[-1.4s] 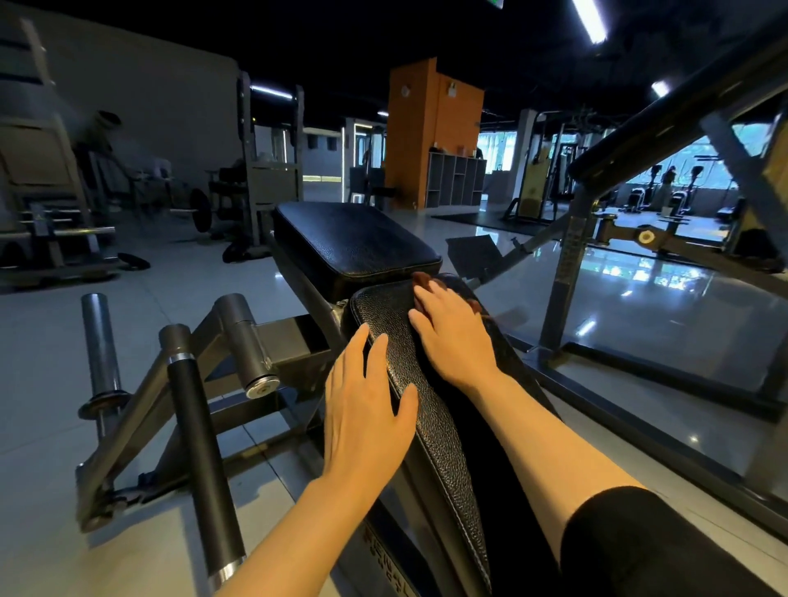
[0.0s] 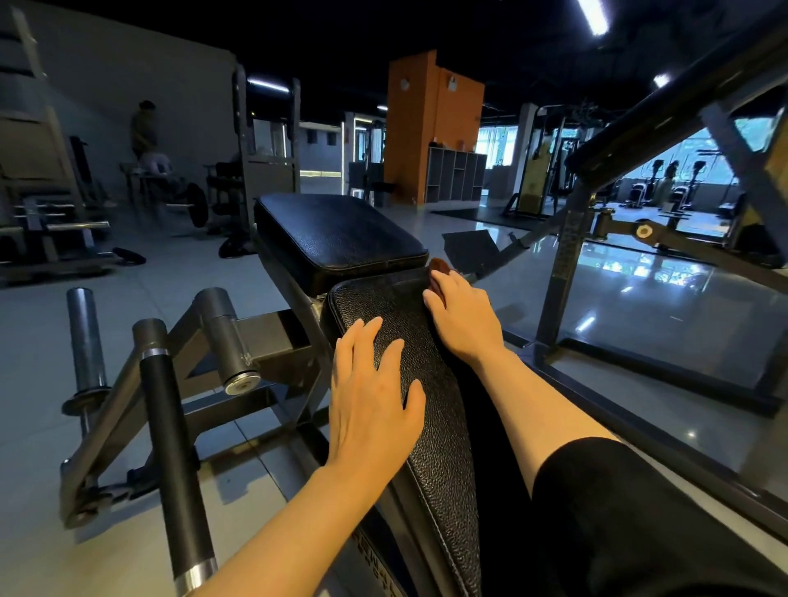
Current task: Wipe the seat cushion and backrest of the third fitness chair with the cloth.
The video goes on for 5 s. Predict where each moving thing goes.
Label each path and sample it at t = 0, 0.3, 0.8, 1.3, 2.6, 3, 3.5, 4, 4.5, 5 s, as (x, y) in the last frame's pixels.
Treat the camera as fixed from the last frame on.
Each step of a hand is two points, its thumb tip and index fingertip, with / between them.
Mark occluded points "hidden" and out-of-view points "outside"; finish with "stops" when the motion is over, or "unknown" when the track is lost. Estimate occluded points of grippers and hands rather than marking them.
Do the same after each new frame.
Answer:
reddish-brown cloth: (437, 271) (447, 289) (372, 276) (411, 265) (438, 343) (500, 370) (450, 332) (452, 294) (407, 294) (350, 282)
left hand: (413, 381)/(398, 343) (412, 389)/(394, 347) (390, 372)/(371, 330) (408, 374)/(391, 336) (430, 466)/(403, 402) (427, 466)/(410, 410) (434, 414)/(426, 381) (424, 408)/(420, 375) (386, 397)/(361, 349) (367, 380)/(343, 334)
right hand: (427, 289)/(433, 275) (446, 305)/(445, 287) (378, 312)/(367, 282) (415, 293)/(410, 267) (429, 370)/(434, 335) (481, 399)/(487, 371) (443, 365)/(446, 332) (448, 317)/(448, 294) (391, 327)/(396, 299) (354, 315)/(350, 289)

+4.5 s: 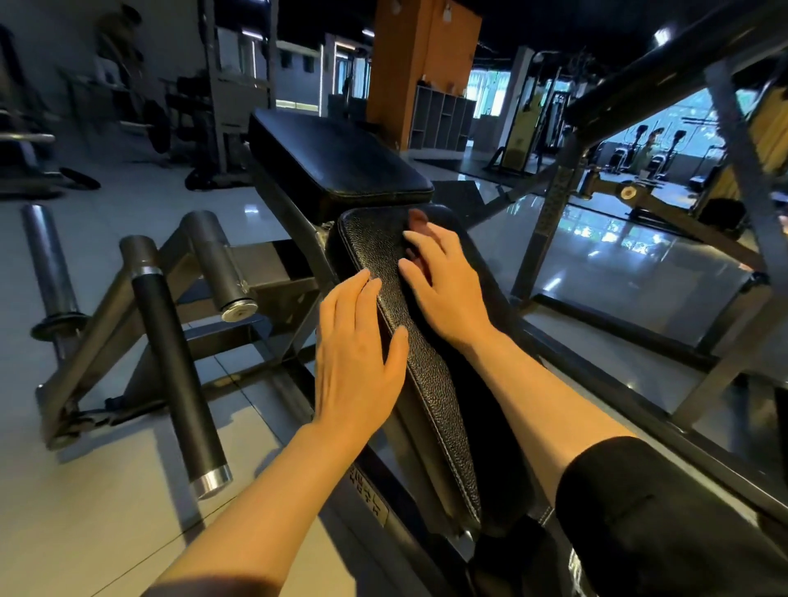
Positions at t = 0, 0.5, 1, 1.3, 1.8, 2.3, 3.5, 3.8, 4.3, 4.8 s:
reddish-brown cloth: (419, 227) (362, 210) (413, 205) (475, 234) (454, 278) (513, 326) (565, 424) (498, 448) outside (560, 574)
left hand: (398, 325)/(373, 278) (379, 308)/(355, 262) (399, 313)/(380, 268) (415, 332)/(399, 292) (436, 379)/(417, 337) (462, 444)/(441, 391) (460, 555)/(450, 477) (458, 569)/(455, 484) outside/(518, 562) outside/(531, 579)
right hand: (402, 259)/(406, 232) (366, 243)/(360, 218) (402, 226)/(403, 206) (462, 249)/(465, 235) (454, 317)/(446, 288) (506, 357)/(503, 329) (530, 439)/(544, 422) (468, 501)/(492, 439) outside/(591, 577) outside/(555, 567)

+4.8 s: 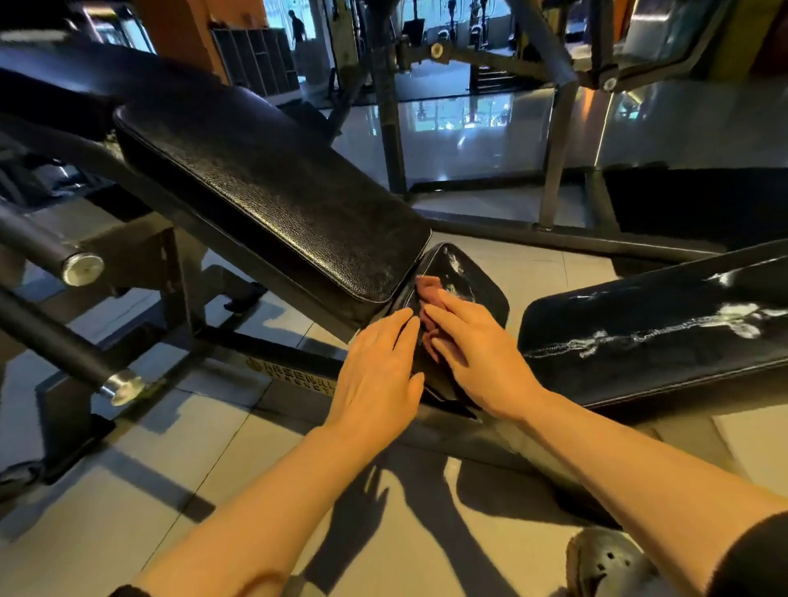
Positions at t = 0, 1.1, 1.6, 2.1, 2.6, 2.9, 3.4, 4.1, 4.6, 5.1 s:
reddish-brown cloth: (430, 303) (426, 286) (420, 301) (433, 290) (413, 271) (417, 267) (421, 272) (463, 262) (438, 248) (442, 246)
left hand: (420, 379)/(412, 317) (426, 371)/(414, 317) (424, 370)/(413, 314) (427, 378)/(412, 308) (416, 371)/(403, 307) (416, 367)/(403, 302) (418, 369)/(401, 306) (435, 352)/(412, 305) (437, 343)/(416, 298) (439, 334)/(420, 294)
right hand: (438, 341)/(425, 301) (431, 323)/(418, 286) (424, 325)/(410, 284) (435, 311)/(421, 274) (413, 293)/(405, 274) (415, 279)/(408, 269) (419, 301)/(412, 276) (455, 279)/(446, 267) (437, 273)/(432, 248) (443, 267)/(437, 243)

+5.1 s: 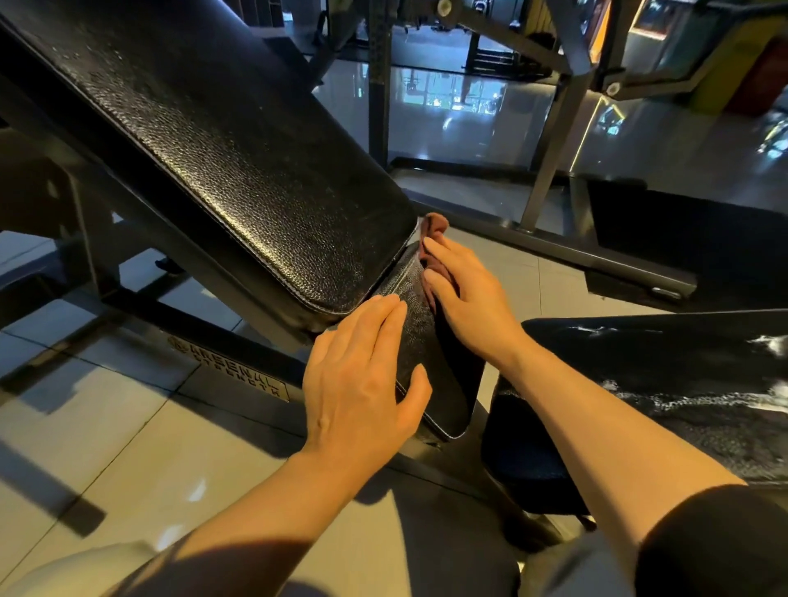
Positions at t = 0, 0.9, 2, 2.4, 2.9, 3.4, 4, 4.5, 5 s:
reddish-brown cloth: (432, 243) (437, 252) (455, 315) (452, 318) (404, 342) (422, 364) (409, 392) (482, 310) (404, 336)
left hand: (414, 362)/(397, 305) (423, 386)/(415, 337) (381, 480)/(381, 380) (389, 474)/(384, 375) (387, 459)/(370, 360) (389, 438)/(363, 350) (363, 373)/(370, 345) (395, 393)/(379, 335) (401, 424)/(372, 335)
right hand: (429, 271)/(425, 237) (430, 278)/(425, 249) (434, 345)/(430, 314) (431, 354)/(431, 318) (406, 394)/(397, 336) (432, 412)/(411, 351) (392, 414)/(383, 338) (453, 322)/(498, 279) (423, 343)/(414, 282)

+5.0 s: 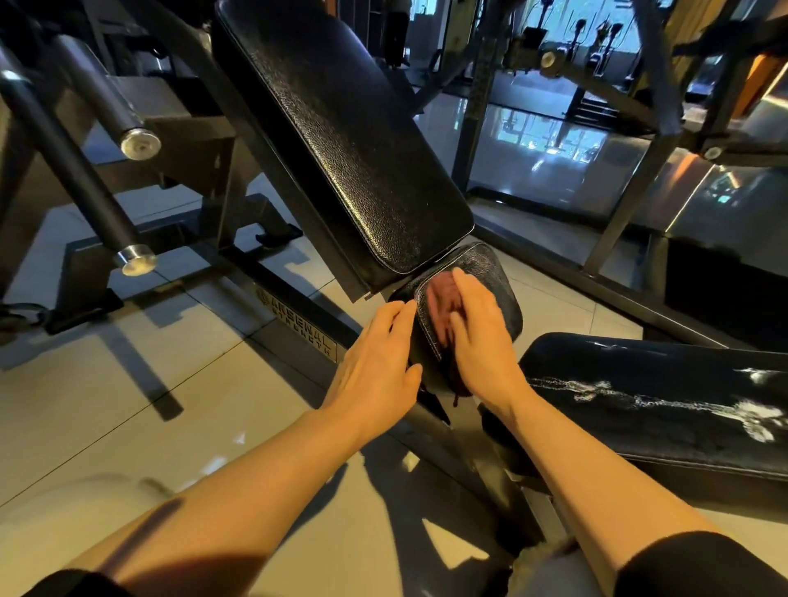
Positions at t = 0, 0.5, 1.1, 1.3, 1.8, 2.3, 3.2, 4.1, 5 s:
reddish-brown cloth: (442, 305) (459, 286) (443, 268) (422, 281) (477, 266) (486, 264) (465, 249) (467, 256) (481, 254)
left hand: (425, 360)/(419, 290) (423, 360)/(417, 290) (418, 352)/(412, 282) (417, 349)/(410, 281) (431, 364)/(425, 307) (442, 354)/(436, 307) (449, 351)/(445, 308) (438, 376)/(444, 320) (460, 327)/(458, 300)
right hand: (455, 313)/(459, 266) (455, 307)/(457, 257) (460, 288)/(436, 261) (439, 299)/(411, 275) (481, 278)/(473, 248) (482, 274)/(479, 249) (460, 257)/(458, 227) (473, 262)/(468, 237) (482, 263)/(488, 236)

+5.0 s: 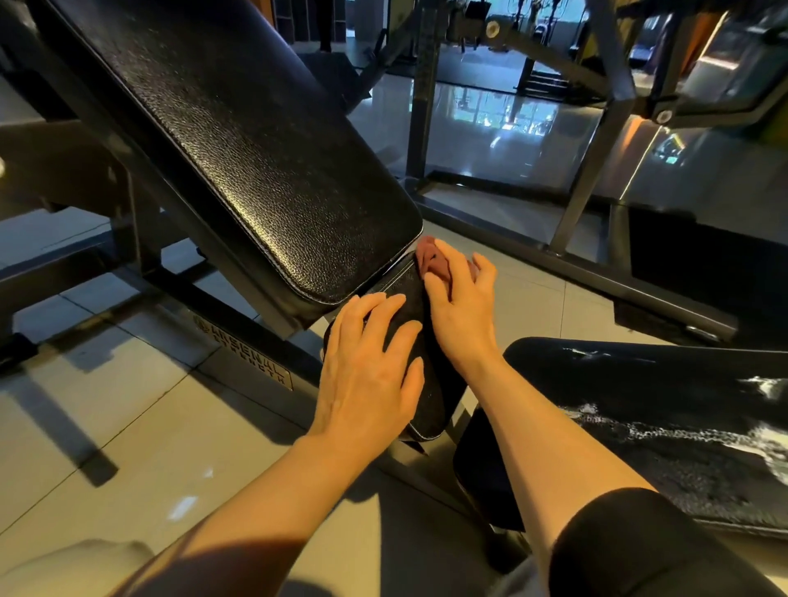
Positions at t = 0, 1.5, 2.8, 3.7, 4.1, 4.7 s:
reddish-brown cloth: (432, 261) (425, 273) (410, 380) (421, 343) (409, 358) (432, 308)
left hand: (413, 357)/(409, 323) (413, 360)/(410, 325) (366, 421)/(367, 345) (382, 441)/(370, 352) (386, 445)/(368, 350) (379, 428)/(357, 340)
right hand: (434, 272)/(439, 239) (422, 275)/(432, 242) (392, 404)/(413, 350) (398, 371)/(399, 334) (400, 402)/(395, 345) (422, 334)/(417, 288)

